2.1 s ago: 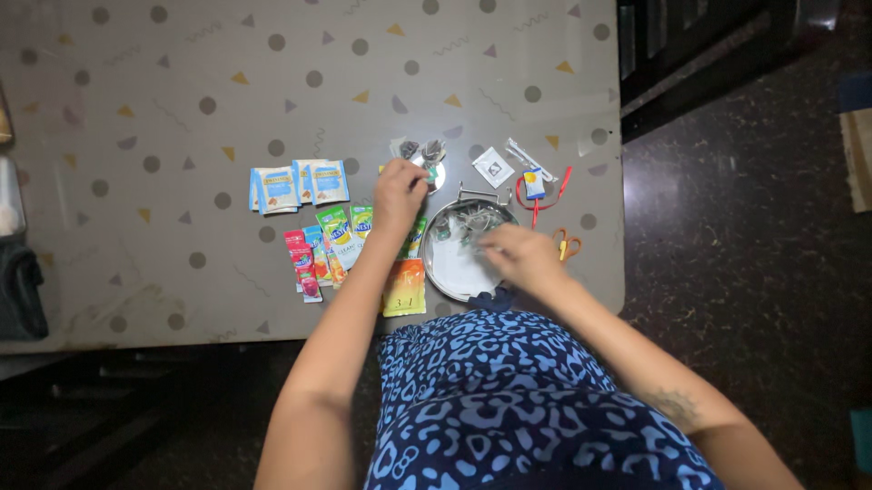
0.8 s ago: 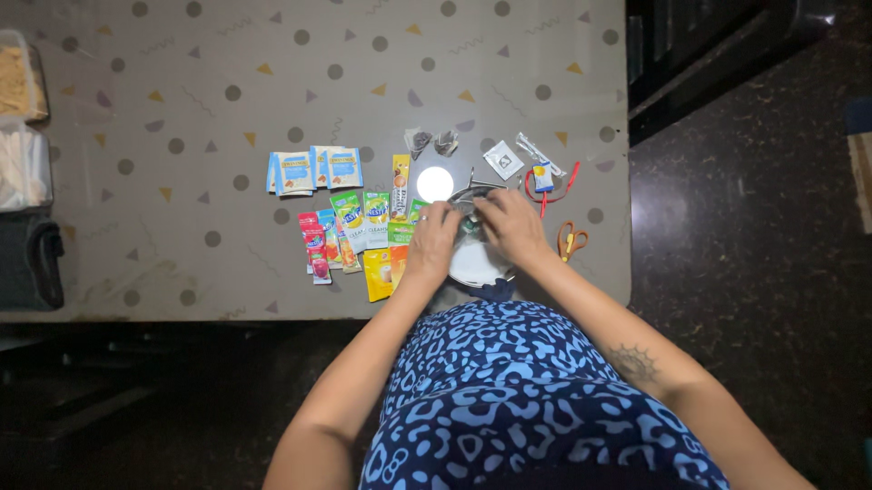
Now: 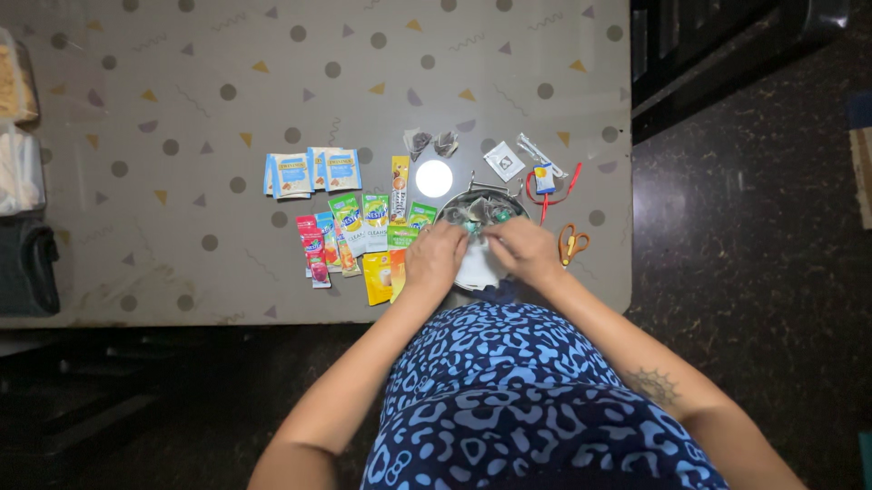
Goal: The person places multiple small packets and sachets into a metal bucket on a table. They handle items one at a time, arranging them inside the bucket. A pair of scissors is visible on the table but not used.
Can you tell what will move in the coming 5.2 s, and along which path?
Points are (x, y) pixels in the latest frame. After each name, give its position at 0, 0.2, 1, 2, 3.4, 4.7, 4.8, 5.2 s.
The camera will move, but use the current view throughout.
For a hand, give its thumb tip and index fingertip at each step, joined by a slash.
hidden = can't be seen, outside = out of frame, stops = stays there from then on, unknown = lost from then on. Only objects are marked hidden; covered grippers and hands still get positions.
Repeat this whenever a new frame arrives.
pair of dark pyramid tea bags: (432, 142) (432, 142) (416, 152) (480, 201) hidden hidden hidden hidden
stack of blue and cream Twinings tea sachets: (313, 171) (313, 171) (313, 171) (313, 171) (313, 171) (302, 161) (312, 166) (397, 226)
left hand: (462, 241)/(460, 239) (458, 222)/(463, 214) (426, 255)/(426, 249) (468, 236)/(466, 216) (317, 279)/(312, 266) (305, 172)/(298, 161) (317, 178)/(322, 172) (395, 240)/(404, 226)
right hand: (492, 242)/(489, 233) (501, 223)/(500, 214) (423, 170)/(408, 164) (502, 227)/(492, 202) (382, 162)/(391, 135) (312, 171)/(324, 159) (329, 181)/(343, 163) (415, 246)/(431, 241)

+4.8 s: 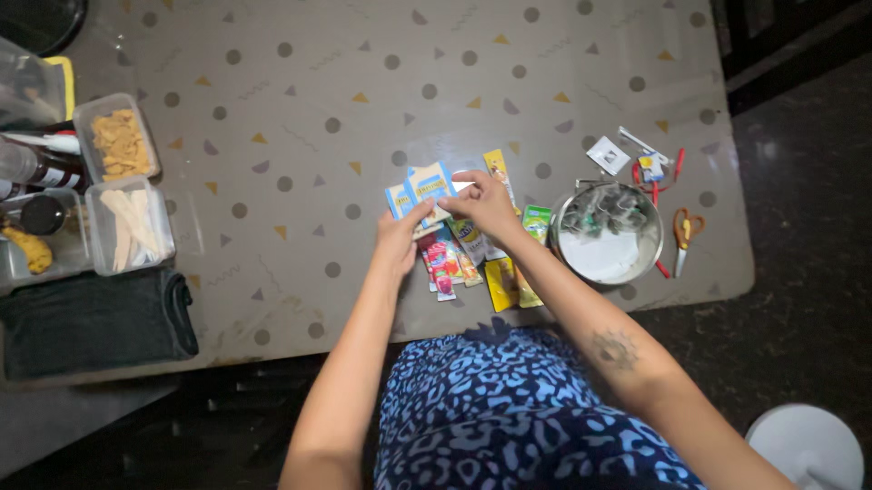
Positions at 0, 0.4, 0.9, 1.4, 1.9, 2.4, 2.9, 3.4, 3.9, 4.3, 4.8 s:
stack of blue and cream Twinings tea sachets: (421, 191) (526, 240) (630, 271) (581, 259) (589, 262) (620, 268) (610, 265) (585, 253) (598, 254) (617, 262) (579, 253)
left hand: (428, 202)/(427, 194) (531, 256)/(531, 238) (619, 273)/(615, 259) (592, 267)/(581, 259) (605, 271)/(591, 259) (623, 272)/(611, 261) (618, 271)/(606, 259) (595, 264)/(561, 246) (607, 267)/(583, 247) (631, 271)/(617, 257) (593, 260)/(581, 251)
right hand: (445, 203)/(451, 182) (548, 258)/(565, 250) (672, 298)/(667, 252) (680, 247)/(683, 239) (687, 244)/(707, 215) (653, 260)/(653, 235) (657, 265)/(650, 253) (673, 243)/(675, 239) (676, 240)/(684, 228) (657, 260)/(654, 250) (670, 243)/(673, 239)

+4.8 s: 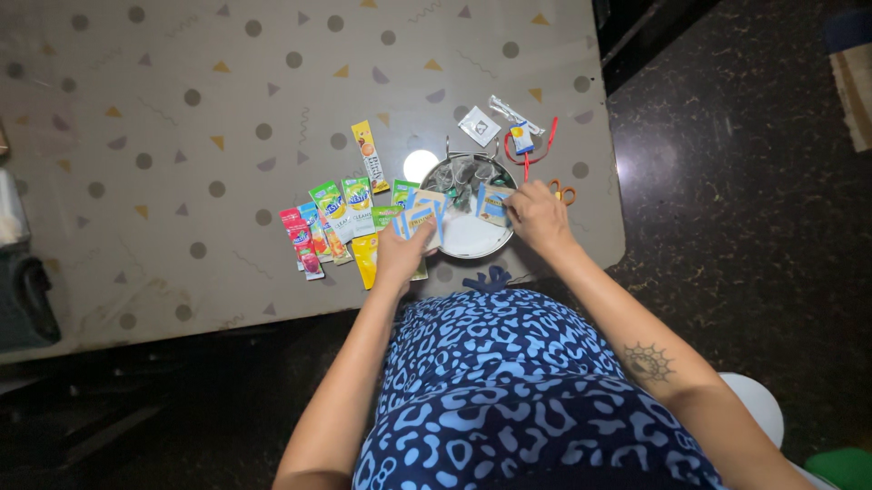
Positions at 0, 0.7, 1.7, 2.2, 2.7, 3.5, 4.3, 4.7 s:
stack of blue and cream Twinings tea sachets: (421, 216) (449, 233) (434, 217) (460, 228) (461, 230) (460, 233) (472, 244) (435, 220)
left hand: (431, 222)/(427, 215) (470, 253)/(462, 229) (437, 223)/(431, 210) (460, 238)/(456, 219) (457, 236)/(454, 215) (458, 240)/(456, 221) (460, 222)/(468, 220) (417, 207)/(419, 204)
right hand: (509, 208)/(509, 203) (471, 241)/(470, 221) (507, 212)/(518, 207) (482, 220)/(484, 211) (490, 214)/(491, 201) (489, 213)/(497, 216) (485, 229)/(489, 220) (511, 197)/(516, 197)

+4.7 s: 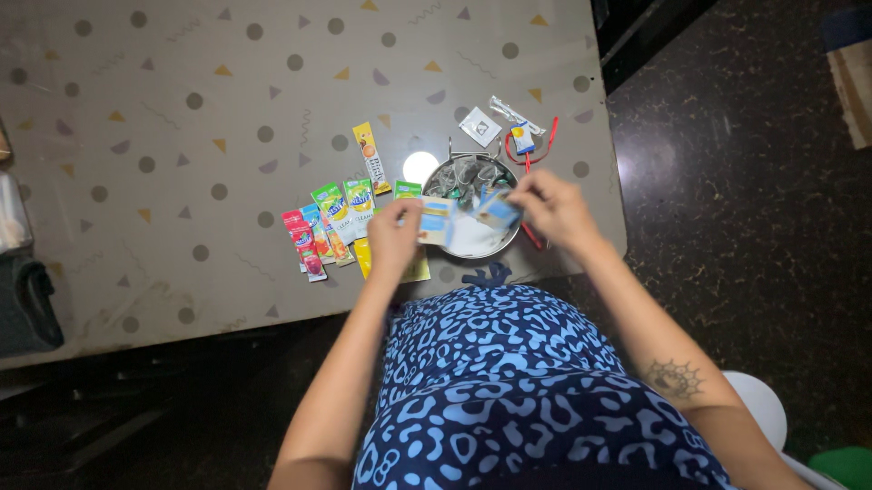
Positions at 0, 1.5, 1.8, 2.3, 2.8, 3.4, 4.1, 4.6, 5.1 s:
stack of blue and cream Twinings tea sachets: (436, 220) (426, 223) (448, 227) (495, 211) (480, 207) (484, 223) stops
long yellow stick sachet: (372, 158) (372, 158) (372, 158) (372, 158) (372, 158) (360, 159) (391, 153) (527, 182) (521, 190)
left hand: (419, 207)/(420, 204) (428, 223)/(416, 195) (442, 227)/(437, 200) (448, 228)/(438, 207) (371, 242)/(357, 224) (296, 220)/(278, 204) (329, 228)/(319, 212) (447, 244)/(446, 223) (491, 239)/(493, 193)
right hand: (512, 197)/(518, 196) (499, 218)/(501, 211) (504, 218)/(508, 193) (500, 221)/(503, 213) (486, 214)/(497, 192) (371, 195)/(363, 175) (395, 160)/(398, 153) (528, 186)/(537, 175) (522, 195)/(529, 187)

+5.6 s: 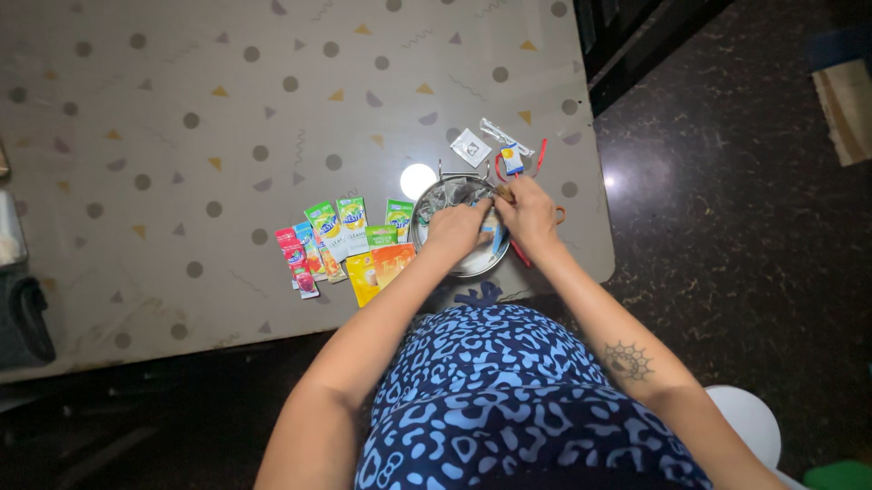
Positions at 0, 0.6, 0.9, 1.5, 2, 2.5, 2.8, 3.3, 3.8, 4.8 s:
long yellow stick sachet: (505, 195) (465, 210) stops
green and white Nestea sachet: (327, 230) (327, 230) (327, 230) (316, 236) (324, 218) (425, 262) (430, 245) (411, 252) stops
green and white Nestea sachet: (353, 225) (353, 225) (353, 225) (357, 230) (362, 218) (458, 264) (463, 249) (416, 254) stops
left hand: (489, 237)/(485, 203) (407, 245)/(401, 223) (300, 269)/(276, 256) (327, 239)/(305, 209) (330, 215)/(325, 204) (427, 255)/(428, 245) (428, 237)/(430, 225) (411, 241)/(405, 241) (372, 248)/(371, 240) (392, 223)/(387, 216)
right hand: (497, 199)/(507, 195) (489, 195)/(507, 171) (380, 247)/(377, 230) (362, 223)/(362, 212) (359, 212)/(363, 197) (460, 255)/(460, 238) (470, 244)/(469, 232) (432, 252)/(418, 242) (427, 244)/(414, 209) (420, 250)/(429, 203)

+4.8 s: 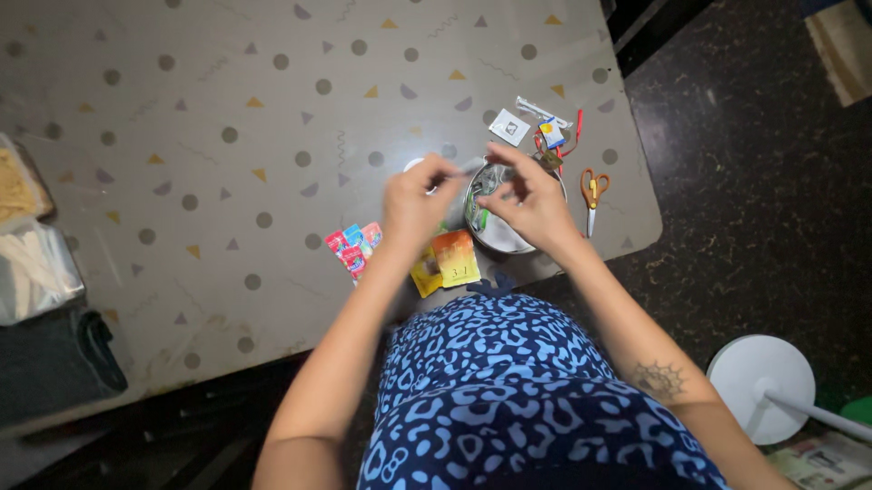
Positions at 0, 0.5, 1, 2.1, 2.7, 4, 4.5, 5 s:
green and white Nestea sachet: (480, 215) (480, 215) (478, 207) (487, 199) (477, 202) (507, 190) (490, 202) (490, 202)
green and white Nestea sachet: (484, 219) (484, 219) (481, 209) (489, 202) (479, 204) (506, 197) (492, 206) (492, 206)
green and white Nestea sachet: (461, 171) (502, 217) (486, 211) (490, 206) (482, 209) (507, 207) stops
left hand: (458, 182)/(452, 176) (482, 222)/(455, 192) (474, 226)/(470, 207) (475, 214)/(476, 196) (464, 208)/(465, 199) (497, 196)/(496, 180) (468, 216)/(462, 187) (440, 242)/(436, 227)
right hand: (488, 206)/(493, 158) (509, 217)/(502, 212) (489, 223)/(488, 188) (497, 216)/(496, 192) (493, 227)/(492, 198) (529, 229)/(530, 208) (523, 224)/(539, 216) (527, 208)/(538, 179)

